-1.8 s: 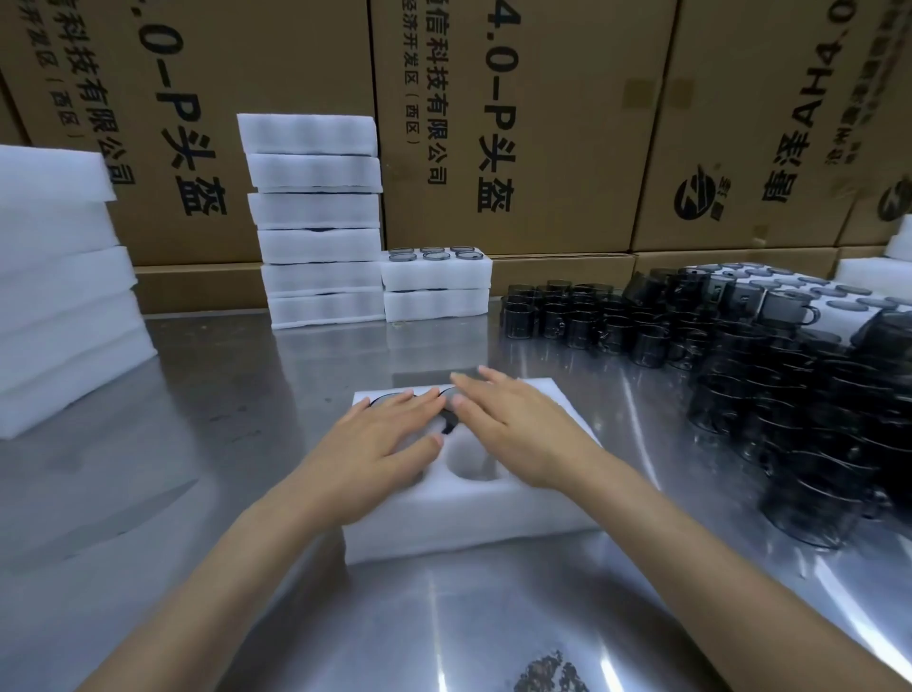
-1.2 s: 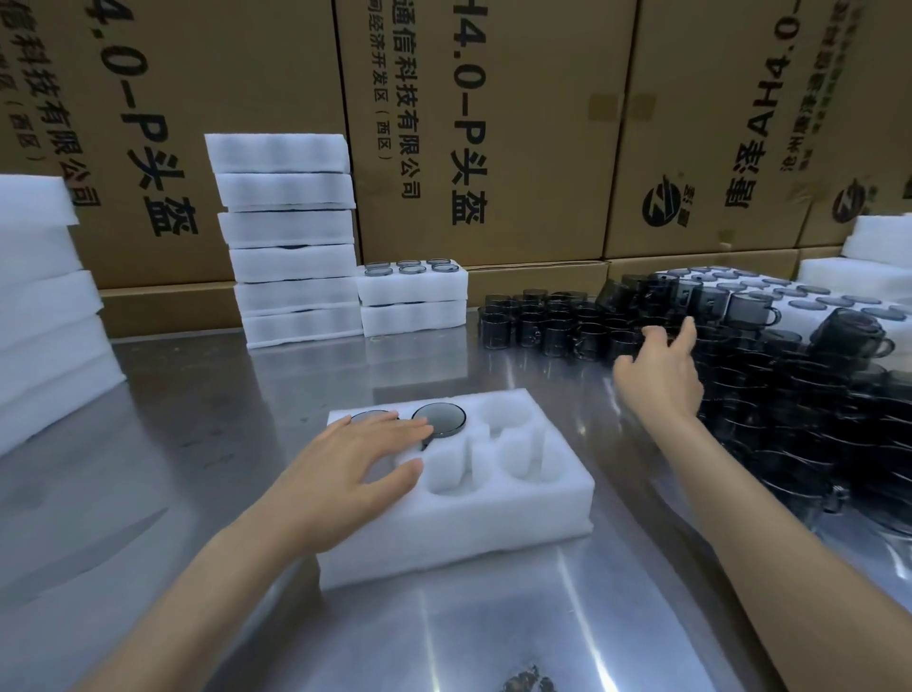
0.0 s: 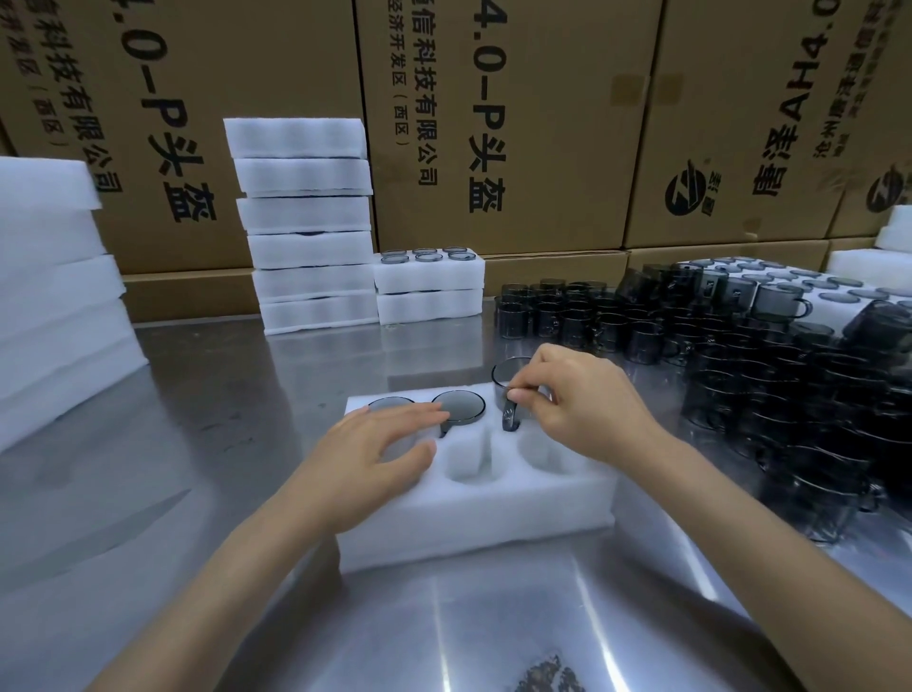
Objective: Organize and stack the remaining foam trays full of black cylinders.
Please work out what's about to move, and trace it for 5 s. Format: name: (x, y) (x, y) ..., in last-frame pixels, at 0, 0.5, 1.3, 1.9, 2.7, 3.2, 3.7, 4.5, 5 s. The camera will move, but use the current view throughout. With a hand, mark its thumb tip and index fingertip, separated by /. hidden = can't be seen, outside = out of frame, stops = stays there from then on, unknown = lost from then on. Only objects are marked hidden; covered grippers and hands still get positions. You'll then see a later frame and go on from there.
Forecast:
smoky black glass mug: hidden hidden hidden (603, 403) (552, 431) (558, 445) (560, 458) stops
left hand: (438, 440)/(456, 406) (481, 429)/(489, 371) (503, 437)/(515, 409) (498, 434)/(513, 414) (493, 430)/(504, 422) (492, 432)/(507, 422) (523, 455)/(539, 411) (546, 515)/(542, 465) (543, 512)/(547, 471)
right hand: (515, 381)/(505, 386) (543, 376)/(510, 344) (617, 380)/(640, 350) (584, 398)/(591, 390) (535, 419)/(548, 425) (553, 443)/(573, 443) (570, 417)/(536, 369) (664, 428)/(661, 398) (701, 454)/(692, 435)

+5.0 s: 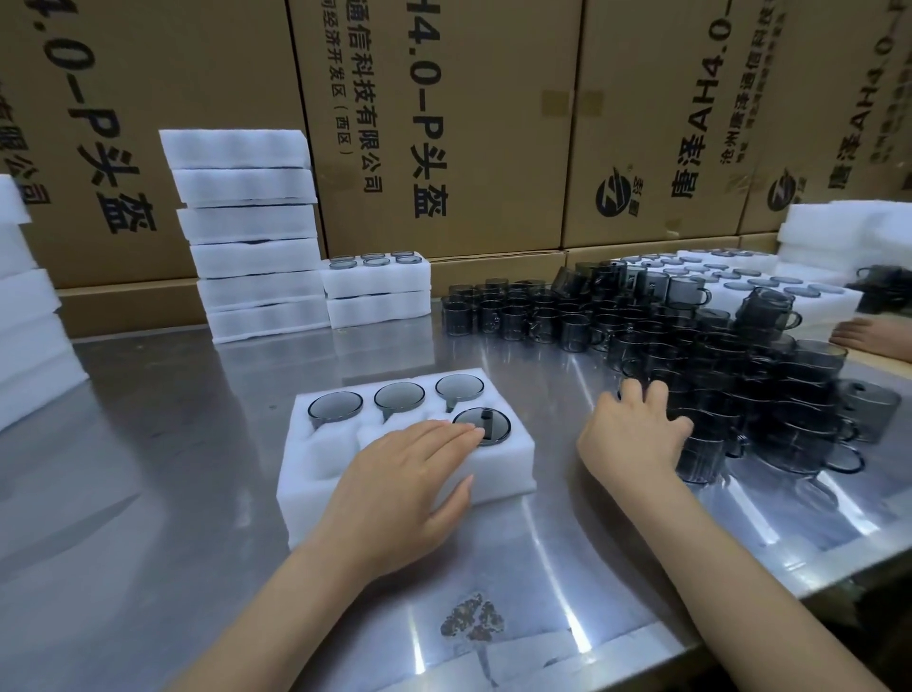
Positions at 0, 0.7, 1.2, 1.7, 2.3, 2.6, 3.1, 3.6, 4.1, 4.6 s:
smoky black glass mug: (644, 411) (579, 412) (467, 369) (414, 398) (408, 423) (408, 422) (413, 439) (403, 440) stops
smoky black glass mug: hidden hidden (651, 398) (651, 398) (651, 398) (651, 398) (651, 398) (651, 398) (649, 398) (556, 398)
left hand: (466, 476)/(474, 444) (435, 456)/(437, 432) (421, 439)/(425, 395) (416, 435)/(407, 389) (414, 465)/(420, 387) (414, 481)/(403, 378) (392, 509)/(401, 439) (381, 459)/(383, 410) (365, 454)/(378, 414) (352, 439)/(368, 405)
right hand: (609, 423)/(604, 408) (561, 424)/(577, 382) (421, 387)/(462, 334) (395, 427)/(412, 348) (388, 449)/(405, 394) (402, 437)/(414, 358) (393, 478)/(405, 401) (540, 380)/(549, 360) (590, 409)/(611, 385) (555, 414)/(553, 369)

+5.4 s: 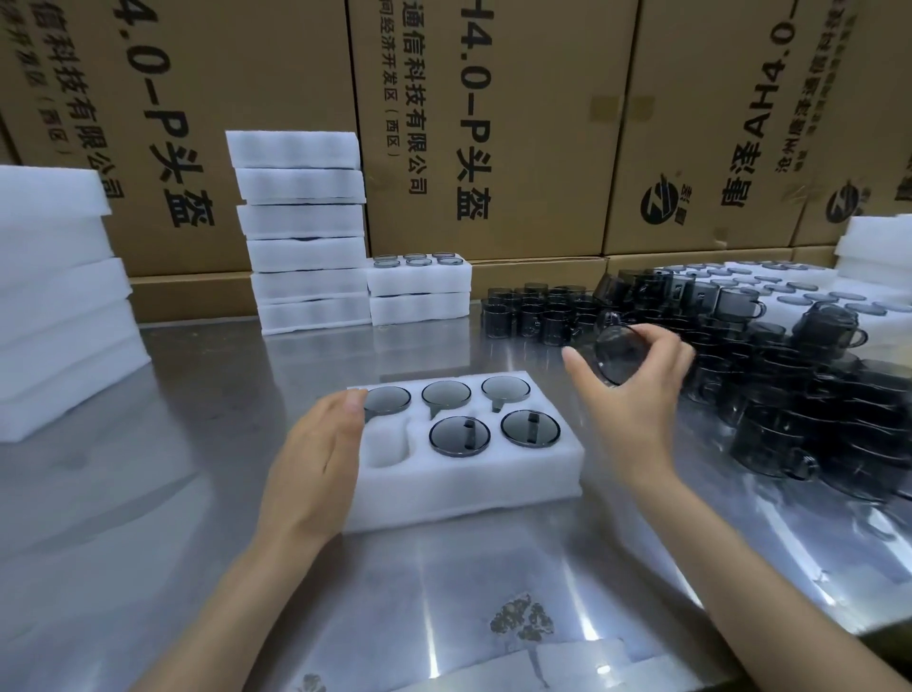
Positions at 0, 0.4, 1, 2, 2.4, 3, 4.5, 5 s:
white foam tray: (460, 451) (460, 451) (460, 451) (460, 451) (460, 451) (445, 423) hidden hidden
smoky black glass mug: (504, 390) (504, 390) (504, 390) (504, 390) (504, 390) (495, 367) hidden hidden
smoky black glass mug: (530, 428) (530, 428) (530, 428) (530, 428) (530, 428) (511, 411) hidden hidden
smoky black glass mug: (459, 437) (459, 437) hidden hidden hidden (438, 415) hidden hidden
smoky black glass mug: (617, 352) (380, 418) (372, 427) (389, 448) (383, 444) (371, 424) hidden hidden
left hand: (347, 397)/(385, 390) (343, 392)/(362, 366) (363, 409)/(380, 374) (408, 491)/(399, 433) (395, 480)/(380, 401) (378, 424)/(363, 385) unknown
right hand: (567, 352)/(622, 331) (341, 424)/(370, 384) (351, 465)/(385, 378) (379, 499)/(390, 434) (403, 477)/(395, 421) (515, 426)/(515, 399) unknown

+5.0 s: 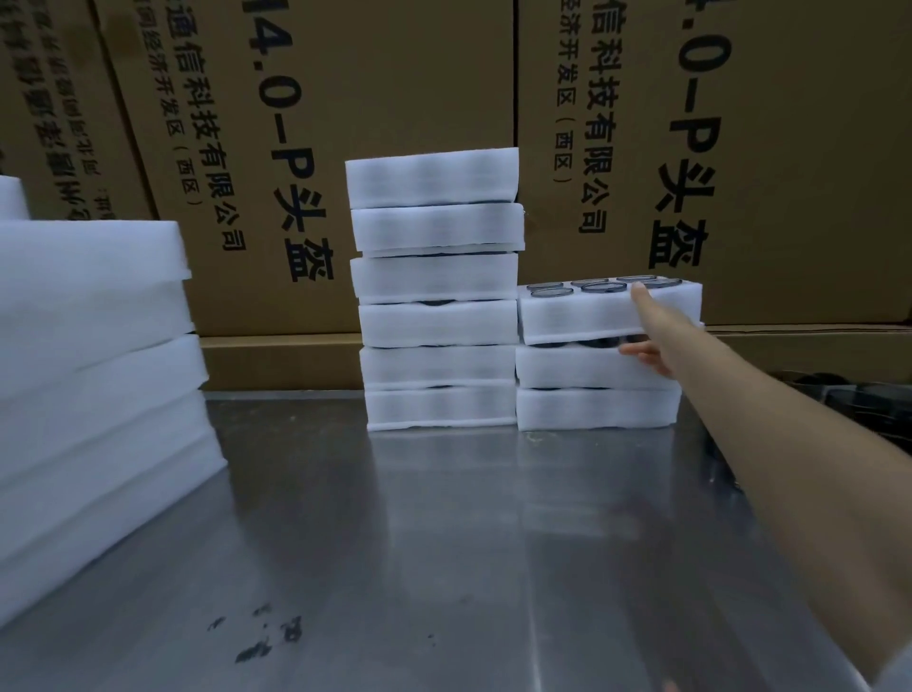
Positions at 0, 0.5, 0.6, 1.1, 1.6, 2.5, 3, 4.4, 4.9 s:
white foam tray: (90, 257) (90, 257) (90, 257) (90, 257) (90, 257) (90, 257) (42, 271) outside outside

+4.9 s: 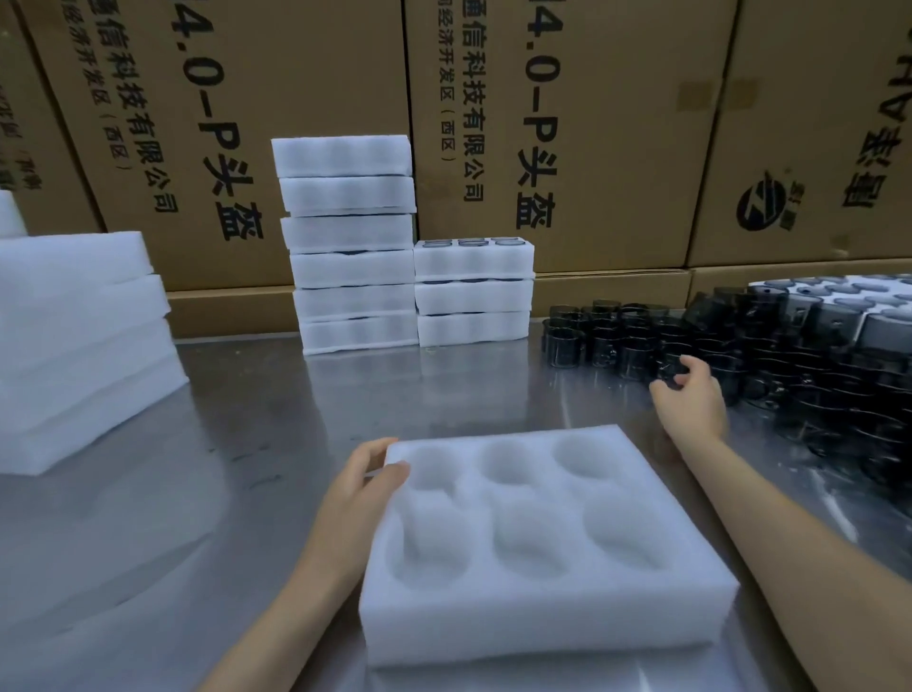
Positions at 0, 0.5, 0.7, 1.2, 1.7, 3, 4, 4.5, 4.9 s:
white foam tray: (539, 542) (549, 553) (549, 548) (554, 531) (555, 530) (557, 541) (550, 536) (549, 538) (543, 547)
smoky black glass mug: (680, 368) (669, 360) (663, 361) (633, 369) (423, 449) (435, 463) stops
smoky black glass mug: hidden hidden hidden hidden hidden (671, 366) (632, 375) (528, 431) (515, 446)
left hand: (403, 461)/(411, 446) (413, 462)/(418, 453) (407, 464)/(420, 456) (402, 453)/(419, 452) (393, 444)/(420, 445) (421, 475)/(408, 413) (419, 477)/(409, 417) (428, 470)/(405, 417) (456, 463)/(439, 387)
right hand: (659, 378)/(684, 354) (655, 373)/(675, 370) (654, 372)/(668, 372) (639, 361)/(640, 374) (427, 452)/(449, 468) (632, 380)/(659, 354) (621, 371)/(645, 346) (514, 450)/(523, 387) (499, 474)/(504, 402)

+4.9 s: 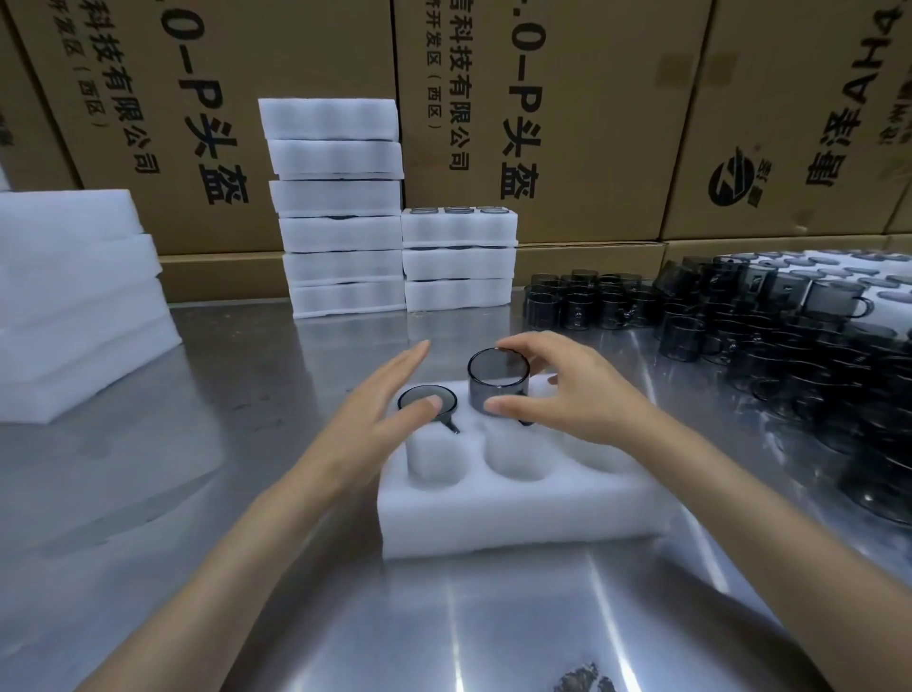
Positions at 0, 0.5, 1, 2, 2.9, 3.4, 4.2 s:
smoky black glass mug: hidden (577, 308) (577, 308) (573, 337) (619, 333) (573, 378) (570, 391)
left hand: (447, 395)/(431, 332) (502, 444)/(505, 384) (421, 402)/(433, 364) (436, 408)/(447, 374) (430, 416)/(448, 386) (444, 415)/(450, 386) (577, 433)/(567, 384)
right hand: (485, 403)/(489, 347) (503, 403)/(487, 370) (597, 357)/(598, 347) (573, 352)/(559, 347) (626, 333)/(636, 343) (581, 383)/(581, 370) (580, 378)/(555, 358)

